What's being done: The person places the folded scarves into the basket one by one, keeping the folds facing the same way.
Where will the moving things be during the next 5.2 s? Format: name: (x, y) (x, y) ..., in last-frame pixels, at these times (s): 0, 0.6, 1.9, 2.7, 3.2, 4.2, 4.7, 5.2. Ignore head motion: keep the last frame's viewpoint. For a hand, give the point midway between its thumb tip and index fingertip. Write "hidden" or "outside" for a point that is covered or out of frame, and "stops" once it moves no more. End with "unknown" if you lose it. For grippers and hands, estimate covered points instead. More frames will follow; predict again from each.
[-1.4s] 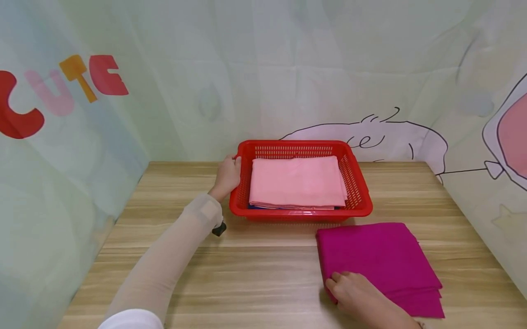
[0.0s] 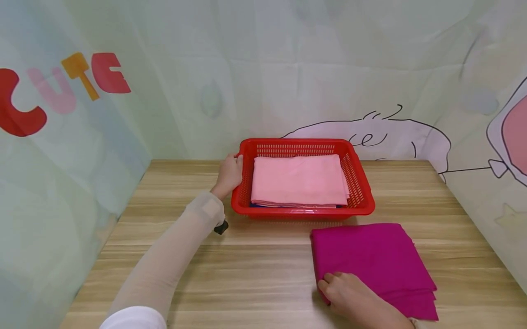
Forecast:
folded magenta scarf: (372, 266) (369, 267) (361, 269) (356, 270) (351, 270) (343, 272) (340, 273) (337, 274)
right hand: (314, 294) (308, 296) (301, 300) (294, 309) (287, 313) (277, 317) (274, 317) (270, 318)

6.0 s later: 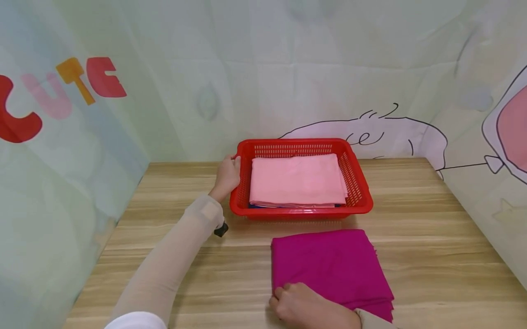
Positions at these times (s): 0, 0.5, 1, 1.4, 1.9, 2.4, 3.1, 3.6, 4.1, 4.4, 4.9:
folded magenta scarf: (330, 274) (324, 276) (320, 277) stops
left hand: (231, 158) (231, 158) (231, 158) (231, 158) (231, 158) (231, 158) (230, 160) (220, 165) (217, 170) (216, 175) (216, 187)
right hand: (264, 322) (257, 324) (253, 328) outside (248, 328) (249, 322) (253, 325) (266, 316) (282, 298) (294, 288) (313, 272)

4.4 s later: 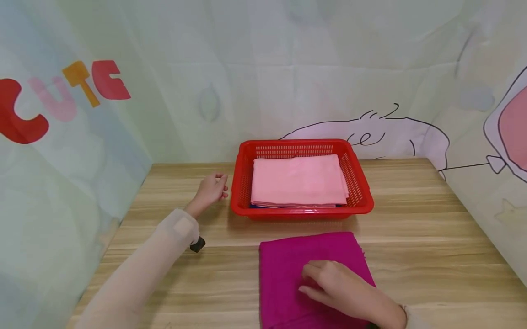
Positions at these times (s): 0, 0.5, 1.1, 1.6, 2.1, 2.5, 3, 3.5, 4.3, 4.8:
left hand: (218, 176) (218, 187) (220, 200) (226, 216) (237, 231) (246, 246) (252, 254) (254, 262) (257, 265) (258, 265)
right hand: (294, 287) (314, 271) (328, 256) (343, 246) (350, 249) (349, 257) (349, 261) stops

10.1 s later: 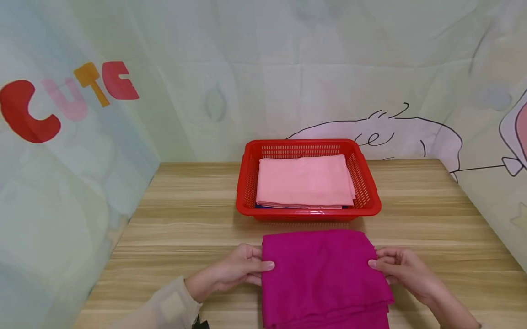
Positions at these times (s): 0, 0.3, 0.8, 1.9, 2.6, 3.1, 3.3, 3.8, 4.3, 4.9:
folded magenta scarf: (324, 276) (325, 275) (323, 273) (323, 266) (324, 263) (325, 255) (325, 251) (327, 246) (325, 240) (323, 232)
left hand: (267, 263) (267, 261) (264, 258) (263, 247) (263, 242) (263, 233) (264, 228) (264, 224) (263, 218) (260, 211)
right hand: (359, 261) (360, 259) (360, 258) (362, 251) (365, 246) (364, 239) (365, 236) (367, 231) (366, 225) (363, 215)

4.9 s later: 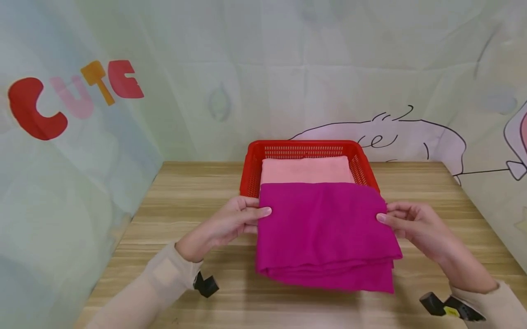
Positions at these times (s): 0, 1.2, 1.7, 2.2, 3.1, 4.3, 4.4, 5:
folded magenta scarf: (326, 233) (323, 212) (322, 206) (323, 198) (321, 187) (319, 177) (318, 176) (317, 171)
left hand: (263, 211) (262, 194) (262, 187) (262, 181) (261, 173) (260, 161) (257, 159) (259, 154)
right hand: (366, 216) (362, 196) (361, 190) (360, 183) (356, 172) (352, 160) (351, 160) (349, 155)

